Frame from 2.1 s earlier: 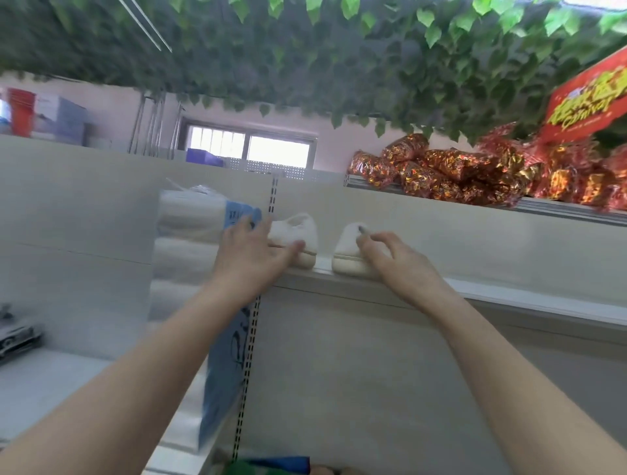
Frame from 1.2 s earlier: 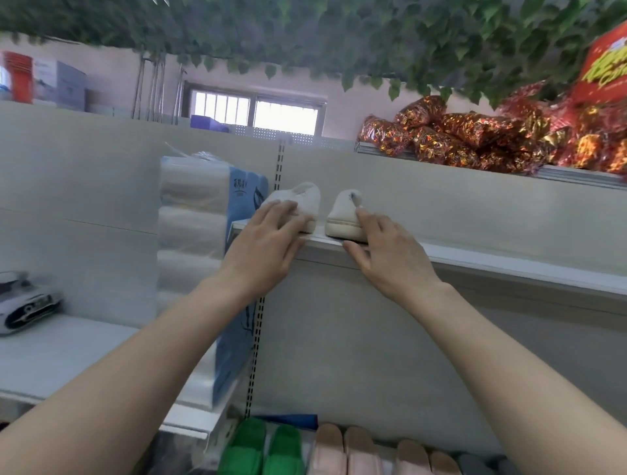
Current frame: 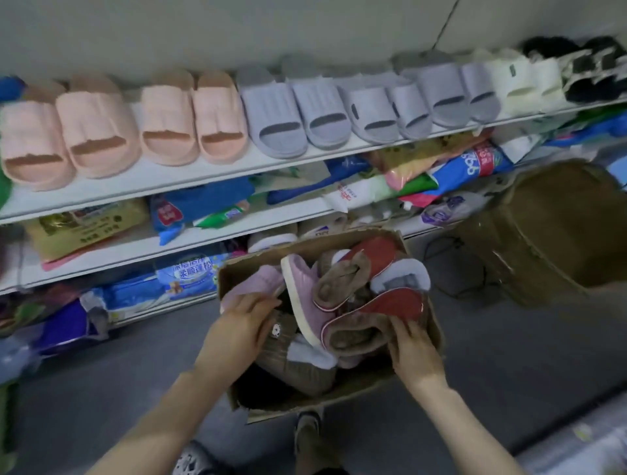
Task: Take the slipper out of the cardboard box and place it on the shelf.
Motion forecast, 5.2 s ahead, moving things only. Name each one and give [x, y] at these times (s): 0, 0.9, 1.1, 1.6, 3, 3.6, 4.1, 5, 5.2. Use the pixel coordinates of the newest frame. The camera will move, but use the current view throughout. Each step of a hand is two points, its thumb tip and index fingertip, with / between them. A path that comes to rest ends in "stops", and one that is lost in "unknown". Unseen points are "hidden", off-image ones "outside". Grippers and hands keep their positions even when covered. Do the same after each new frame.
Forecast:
red fur-lined slipper: [372, 321] [343, 334] [300, 317] [295, 306] hidden hidden hidden hidden hidden
red fur-lined slipper: [357, 268] [352, 270] [338, 285] [333, 289] outside hidden hidden hidden hidden
left hand: [272, 318]/[276, 307] [320, 296]/[324, 297] [288, 282]/[296, 268] [312, 336]/[275, 304] unknown
right hand: [390, 339]/[389, 313] [368, 276]/[365, 258] [342, 294]/[346, 282] [336, 297]/[340, 279] unknown

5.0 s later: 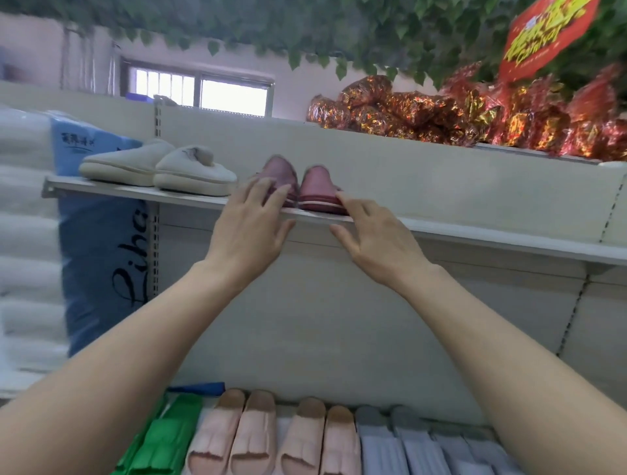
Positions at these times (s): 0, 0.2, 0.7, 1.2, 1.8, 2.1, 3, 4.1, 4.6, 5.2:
lilac ribbed bunny slipper: outside outside outside outside outside outside outside [447, 250] [436, 201] [419, 199]
lilac ribbed bunny slipper: outside outside outside outside outside outside outside [608, 248] [531, 208] [474, 206]
left hand: [288, 221]/[281, 187] [314, 281]/[311, 245] outside outside outside outside outside [433, 265]/[431, 220] [474, 213]/[416, 187] [438, 218]/[427, 193]
right hand: [333, 226]/[339, 194] [391, 292]/[389, 254] outside outside outside outside outside [621, 240]/[596, 223] [513, 212]/[518, 189] [459, 225]/[463, 195]

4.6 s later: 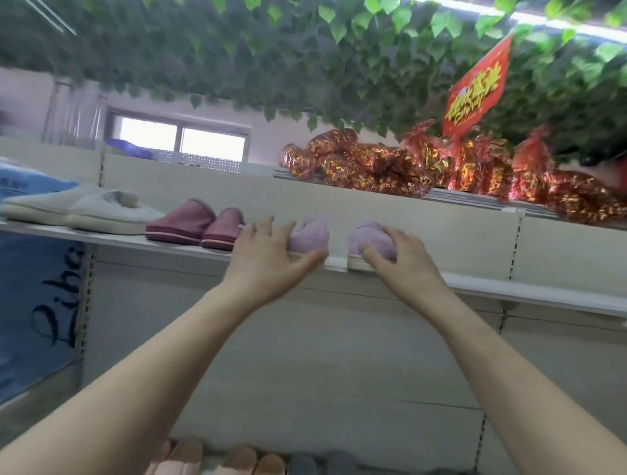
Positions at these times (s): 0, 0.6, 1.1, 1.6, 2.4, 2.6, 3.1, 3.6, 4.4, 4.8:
lilac ribbed bunny slipper: [370, 246] [345, 244] [350, 246] hidden hidden hidden hidden hidden hidden hidden
left hand: [319, 250]/[292, 228] [320, 255]/[318, 233] [317, 263]/[317, 239] outside outside outside outside outside outside outside
right hand: [364, 249]/[379, 230] [339, 261]/[347, 235] [351, 271]/[356, 245] outside outside outside outside outside outside outside

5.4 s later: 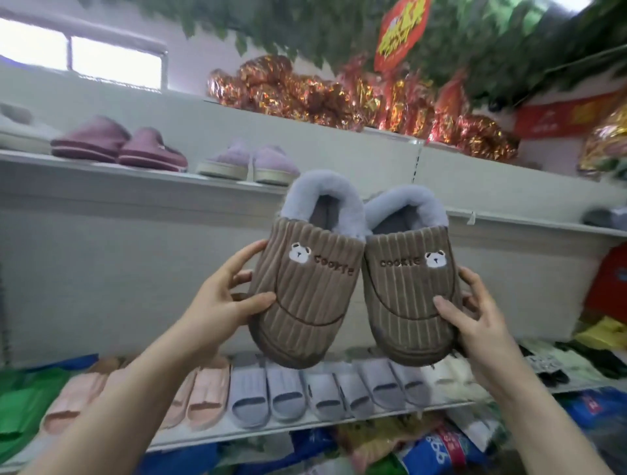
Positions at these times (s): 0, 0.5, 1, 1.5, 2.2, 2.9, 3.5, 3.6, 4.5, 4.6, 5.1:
brown ribbed bear slipper: [308, 269] [348, 177] [354, 171] [347, 173] [341, 176] stops
brown ribbed bear slipper: [410, 276] [408, 181] [395, 177] [386, 179] [397, 184] stops
left hand: [274, 296]/[271, 241] [329, 180]/[329, 162] [370, 189]/[363, 163] [358, 191]/[354, 172] [340, 253]/[339, 228] outside outside outside outside outside outside
right hand: [432, 299]/[444, 267] [432, 181]/[432, 181] [389, 189]/[395, 171] [389, 189]/[392, 178] [398, 243]/[402, 225] outside outside outside outside outside outside

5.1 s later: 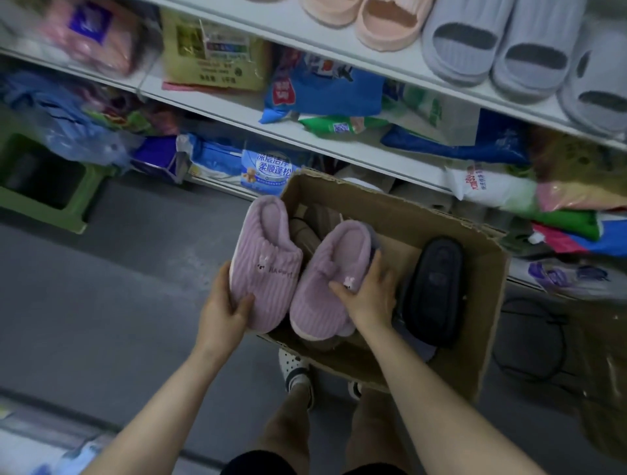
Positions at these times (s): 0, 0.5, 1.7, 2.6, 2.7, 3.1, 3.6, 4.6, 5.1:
lilac ribbed bunny slipper: [265, 264] [283, 260] hidden hidden hidden hidden hidden hidden hidden
lilac ribbed bunny slipper: [330, 280] [355, 278] hidden hidden hidden hidden hidden hidden hidden
grey-purple plush rabbit slipper: [398, 238] [398, 238] [398, 238] [398, 238] [398, 238] [398, 238] [398, 238] [398, 238] [364, 275]
left hand: [252, 299]/[237, 263] [271, 286]/[260, 249] unknown
right hand: [333, 281]/[376, 253] [369, 284]/[388, 247] unknown

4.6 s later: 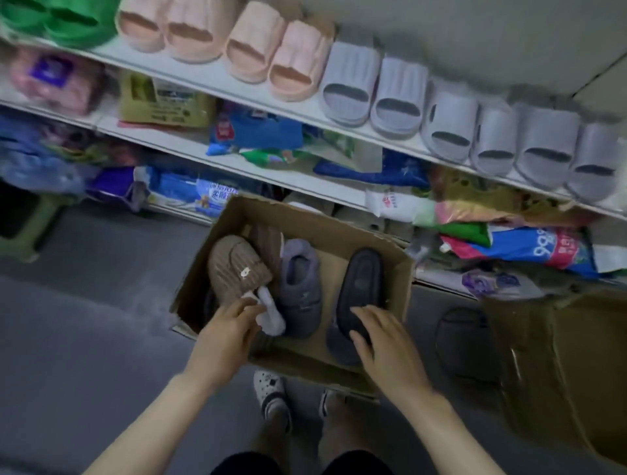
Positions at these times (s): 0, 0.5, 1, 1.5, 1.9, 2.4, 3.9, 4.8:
grey-purple plush rabbit slipper: [300, 287] [294, 283] [325, 287] [334, 286] [272, 264] [258, 269] [291, 291] [272, 292]
grey-purple plush rabbit slipper: [343, 343] [343, 343] [343, 343] [343, 343] [343, 343] [356, 307] [333, 291] [313, 312]
black cat-face slipper: [360, 289] [360, 289] [360, 289] [360, 289] [356, 289] [294, 313] stops
brown ribbed bear slipper: [245, 282] [245, 282] [245, 282] [245, 282] [245, 282] [245, 282] [245, 282] [211, 275]
left hand: [257, 332]/[263, 310] [268, 339]/[267, 309] [258, 337]/[264, 321] [335, 317]/[314, 278] [271, 287]/[256, 270] [259, 291]/[242, 273] [278, 295]/[271, 286] [207, 296]/[173, 264]
right hand: [353, 329]/[352, 304] [300, 303]/[293, 279] [331, 278]/[332, 278] [333, 288]/[336, 284] [353, 278]/[381, 259] [346, 310]/[350, 298] [333, 289]/[335, 280] [299, 267]/[289, 251]

